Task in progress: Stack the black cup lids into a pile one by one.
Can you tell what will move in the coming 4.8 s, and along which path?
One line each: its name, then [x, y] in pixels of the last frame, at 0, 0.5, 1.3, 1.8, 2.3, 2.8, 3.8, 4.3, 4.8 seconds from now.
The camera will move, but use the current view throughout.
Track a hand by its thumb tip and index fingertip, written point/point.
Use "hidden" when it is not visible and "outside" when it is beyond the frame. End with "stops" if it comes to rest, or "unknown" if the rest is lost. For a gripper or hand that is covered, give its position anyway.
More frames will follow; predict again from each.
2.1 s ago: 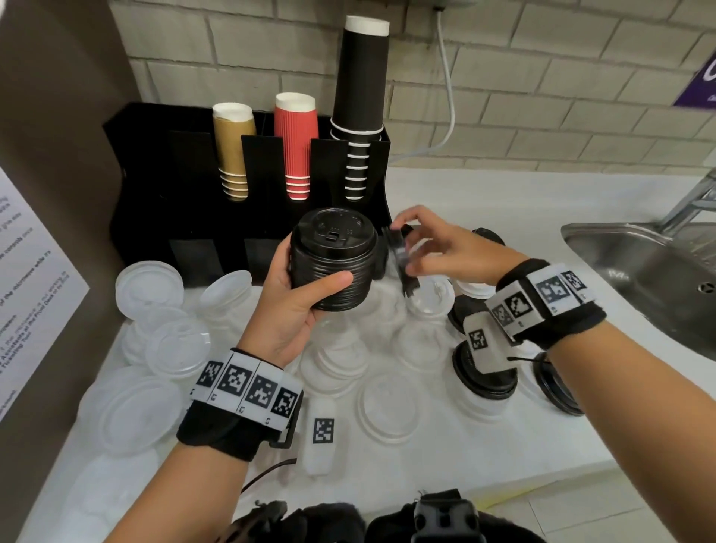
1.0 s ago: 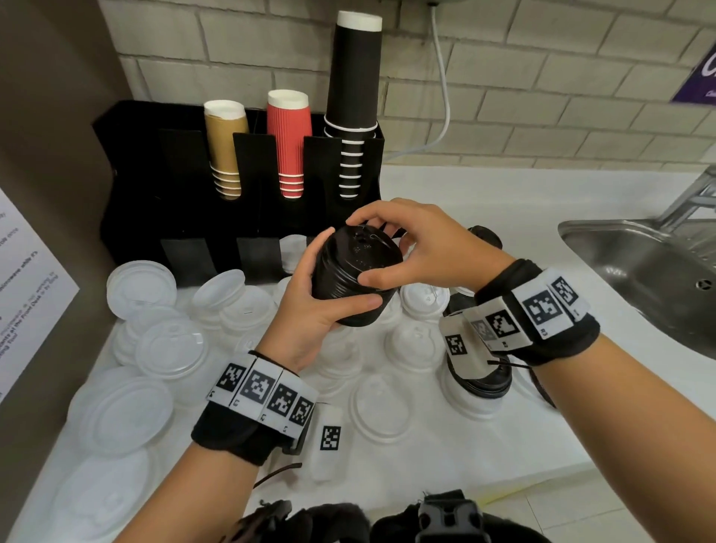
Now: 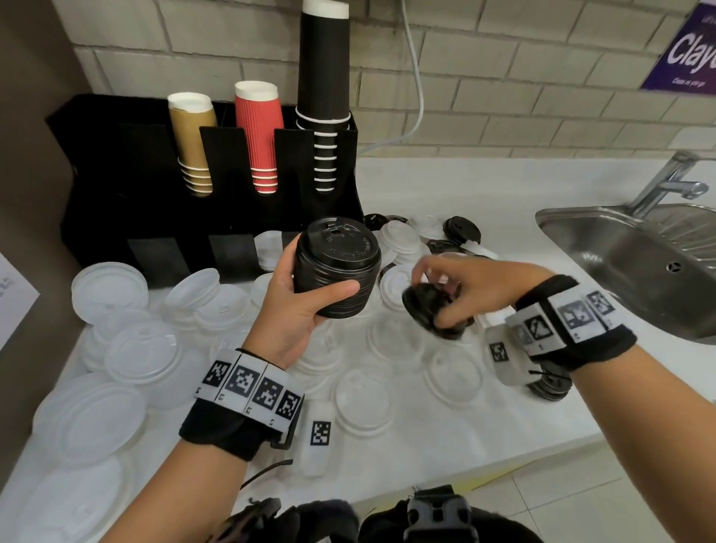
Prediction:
stack of black cup lids: [337, 269] [327, 274] [328, 273] [327, 276] [307, 259] [309, 258] [326, 269] [313, 253] [277, 245]
black cup lid: [433, 310] [351, 247] [333, 246] [333, 246] [309, 229] [304, 223] hidden hidden hidden
black cup lid: [432, 297] [432, 297] [432, 297] [432, 297] [447, 306] [450, 295] [335, 233] [314, 221] [273, 210]
left hand: [354, 291]/[332, 238] [343, 287]/[322, 234] [352, 293]/[324, 234] [348, 290]/[326, 231] [316, 278]/[297, 223] [328, 283]/[302, 226] [343, 296]/[316, 228] [333, 281]/[301, 220] [290, 268]/[266, 215]
right hand: [435, 326]/[414, 288] [353, 257]/[343, 213] [339, 265]/[323, 216] [338, 265]/[317, 217] [444, 315]/[445, 287] [445, 307]/[434, 269] [342, 249]/[312, 203] [341, 202]/[324, 168] [388, 273]/[412, 271]

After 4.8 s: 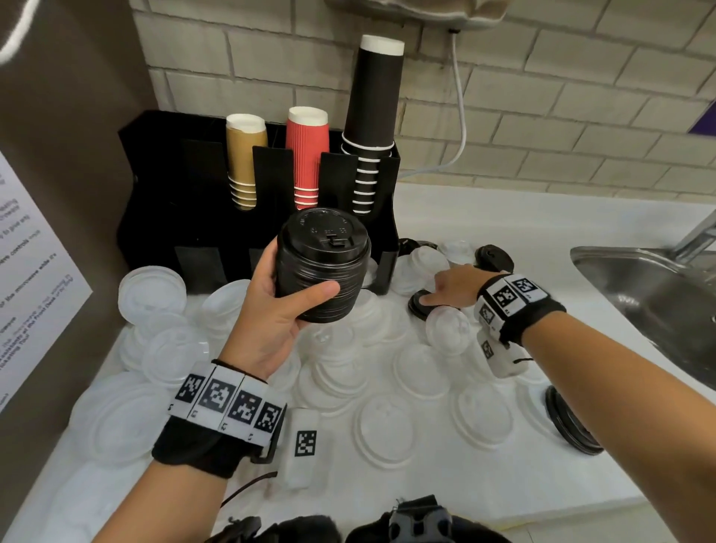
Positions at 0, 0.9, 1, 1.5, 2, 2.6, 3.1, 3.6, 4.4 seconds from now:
stack of black cup lids: [321, 266] [325, 270] [324, 271] [325, 273] [353, 283] [373, 291] [385, 295] [386, 286] [407, 291]
black cup lid: [424, 303] [425, 310] [424, 311] [420, 257] [381, 255] [391, 260] [397, 267] [394, 255] [417, 261]
black cup lid: [572, 421] [572, 421] [572, 421] [572, 421] [572, 421] [572, 421] [572, 421] [559, 383] [550, 356]
left hand: [332, 290]/[312, 236] [337, 294]/[314, 237] [337, 295]/[312, 239] [336, 299]/[315, 242] [369, 311]/[345, 252] [395, 320]/[366, 251] [401, 312]/[381, 255] [397, 313]/[374, 255] [416, 318]/[403, 263]
right hand: [419, 300]/[443, 300] [417, 316]/[431, 286] [416, 316]/[431, 287] [414, 245]/[427, 229] [377, 260]/[372, 219] [380, 274]/[372, 234] [377, 283]/[366, 243] [492, 234]/[482, 208] [531, 370]/[536, 322]

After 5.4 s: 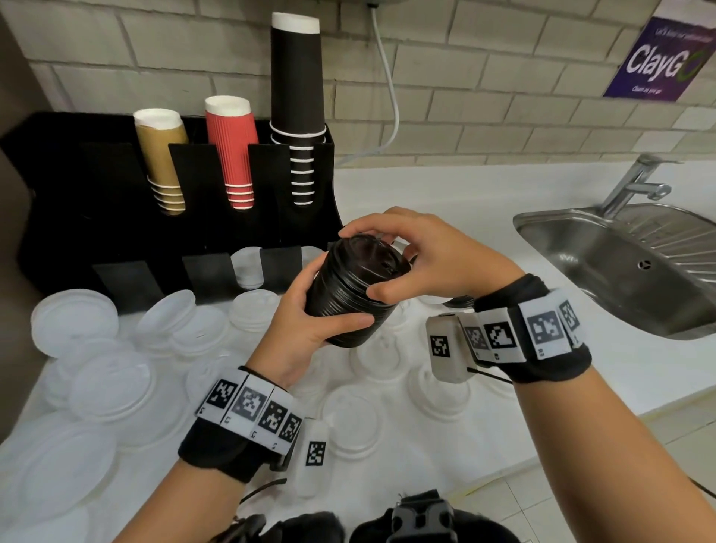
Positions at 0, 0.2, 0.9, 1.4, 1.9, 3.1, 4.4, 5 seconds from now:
stack of black cup lids: [352, 291] [355, 287] [340, 270] [342, 272] [340, 275] [332, 276] [319, 271] [286, 280]
black cup lid: [370, 261] [374, 255] [351, 238] [359, 239] [356, 244] hidden hidden hidden
black cup lid: [468, 292] [468, 292] [468, 292] [463, 288] [450, 238] [343, 243] hidden hidden
black cup lid: [498, 300] [498, 300] [498, 300] [498, 300] [498, 300] hidden [353, 225] [307, 245]
left hand: [373, 324]/[347, 255] [370, 317]/[347, 250] [353, 302]/[325, 244] [354, 303]/[327, 245] [357, 306]/[326, 247] [348, 310]/[318, 246] [338, 303]/[304, 235] [305, 316]/[281, 238]
right hand: [369, 286]/[344, 232] [368, 288]/[344, 228] [475, 248]/[477, 237] [454, 308]/[449, 267] [439, 251]/[446, 230] [374, 235]/[355, 183] [361, 242]/[340, 187] [313, 256]/[277, 212]

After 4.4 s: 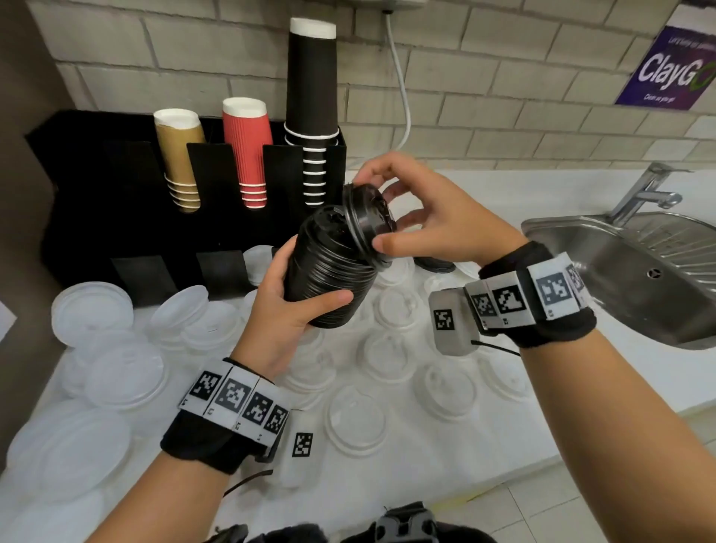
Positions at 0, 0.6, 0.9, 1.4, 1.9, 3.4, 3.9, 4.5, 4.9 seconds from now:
stack of black cup lids: [332, 269] [301, 277] [294, 283] [307, 262] [314, 259] [301, 211] [319, 236] [325, 239] [309, 217]
black cup lid: [368, 225] [303, 244] [283, 249] [296, 213] [304, 214] [306, 162] [323, 192] hidden hidden
black cup lid: [434, 264] [434, 264] [434, 264] [434, 264] hidden [437, 261] [362, 182] [336, 194] [316, 173]
left hand: [351, 301]/[318, 233] [319, 312]/[297, 236] [312, 315]/[290, 242] [314, 279]/[298, 227] [323, 264]/[304, 218] [314, 238]/[289, 194] [334, 265]/[302, 214] [345, 270]/[310, 208] [330, 250]/[291, 202]
right hand: [376, 241]/[357, 188] [328, 254]/[294, 210] [314, 264]/[274, 220] [322, 235]/[280, 200] [320, 238]/[285, 200] [422, 262]/[432, 243] [371, 199]/[351, 148] [348, 218]/[312, 173] [416, 138]/[407, 129]

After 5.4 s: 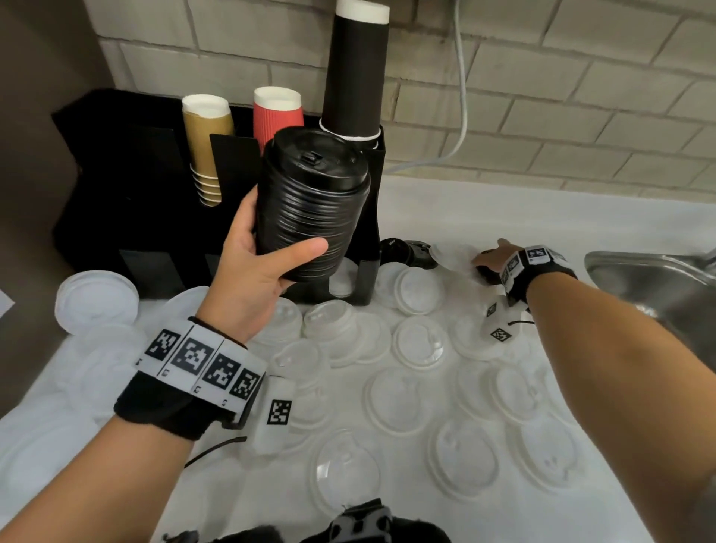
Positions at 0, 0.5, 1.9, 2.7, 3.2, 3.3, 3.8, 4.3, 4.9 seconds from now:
stack of black cup lids: [311, 205] [310, 224] [327, 253] [288, 233] [312, 247] [316, 249] [312, 249] [313, 252] [312, 258]
black cup lid: [319, 160] [319, 179] hidden hidden hidden hidden hidden hidden hidden
black cup lid: [489, 270] [494, 244] [308, 207] [288, 187] [318, 202] hidden hidden hidden hidden
black cup lid: [394, 251] [394, 251] hidden [395, 247] [384, 175] [354, 185] [327, 198] [319, 201] [318, 205]
left hand: [317, 248]/[287, 185] [322, 263]/[290, 203] [343, 299]/[306, 225] [302, 279]/[261, 210] [327, 287]/[292, 223] [332, 290]/[295, 225] [329, 291]/[293, 224] [330, 292]/[297, 225] [315, 273]/[298, 227]
right hand: [471, 260]/[499, 246] [482, 228]/[512, 223] [353, 198]/[334, 144] [396, 245]/[404, 231] [402, 162]/[386, 130] [376, 171]/[354, 142] [329, 210]/[311, 158] [316, 217]/[296, 172] [307, 241]/[290, 179]

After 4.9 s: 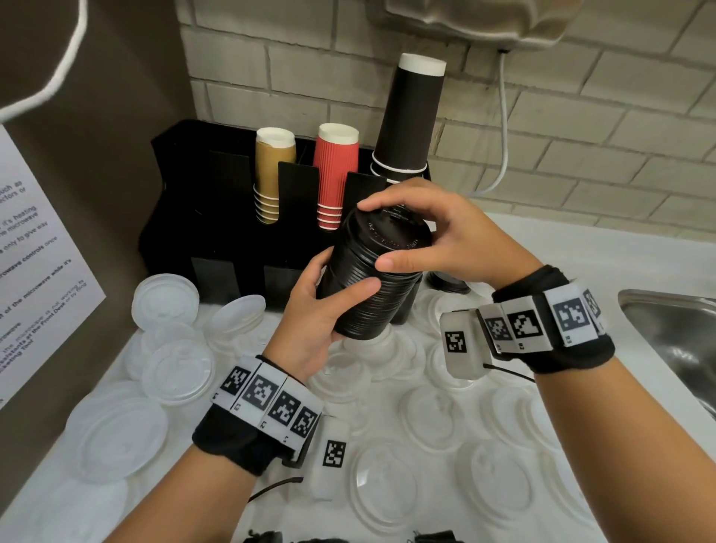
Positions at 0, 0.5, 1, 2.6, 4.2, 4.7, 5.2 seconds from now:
stack of black cup lids: [373, 274] [371, 274] [368, 259] [357, 282] [176, 191] [141, 166] [138, 170]
black cup lid: [392, 228] [388, 230] [382, 213] hidden hidden hidden hidden
black cup lid: [447, 282] [447, 282] [447, 282] [386, 235] [186, 123] [142, 86] [135, 90]
left hand: [374, 288]/[356, 247] [376, 284]/[355, 245] [379, 296]/[350, 239] [362, 319]/[343, 260] [165, 228]/[168, 189] [130, 204]/[136, 166] [122, 208]/[136, 171]
right hand: [375, 259]/[362, 205] [374, 266]/[358, 208] [380, 241]/[362, 190] [391, 241]/[382, 205] unknown

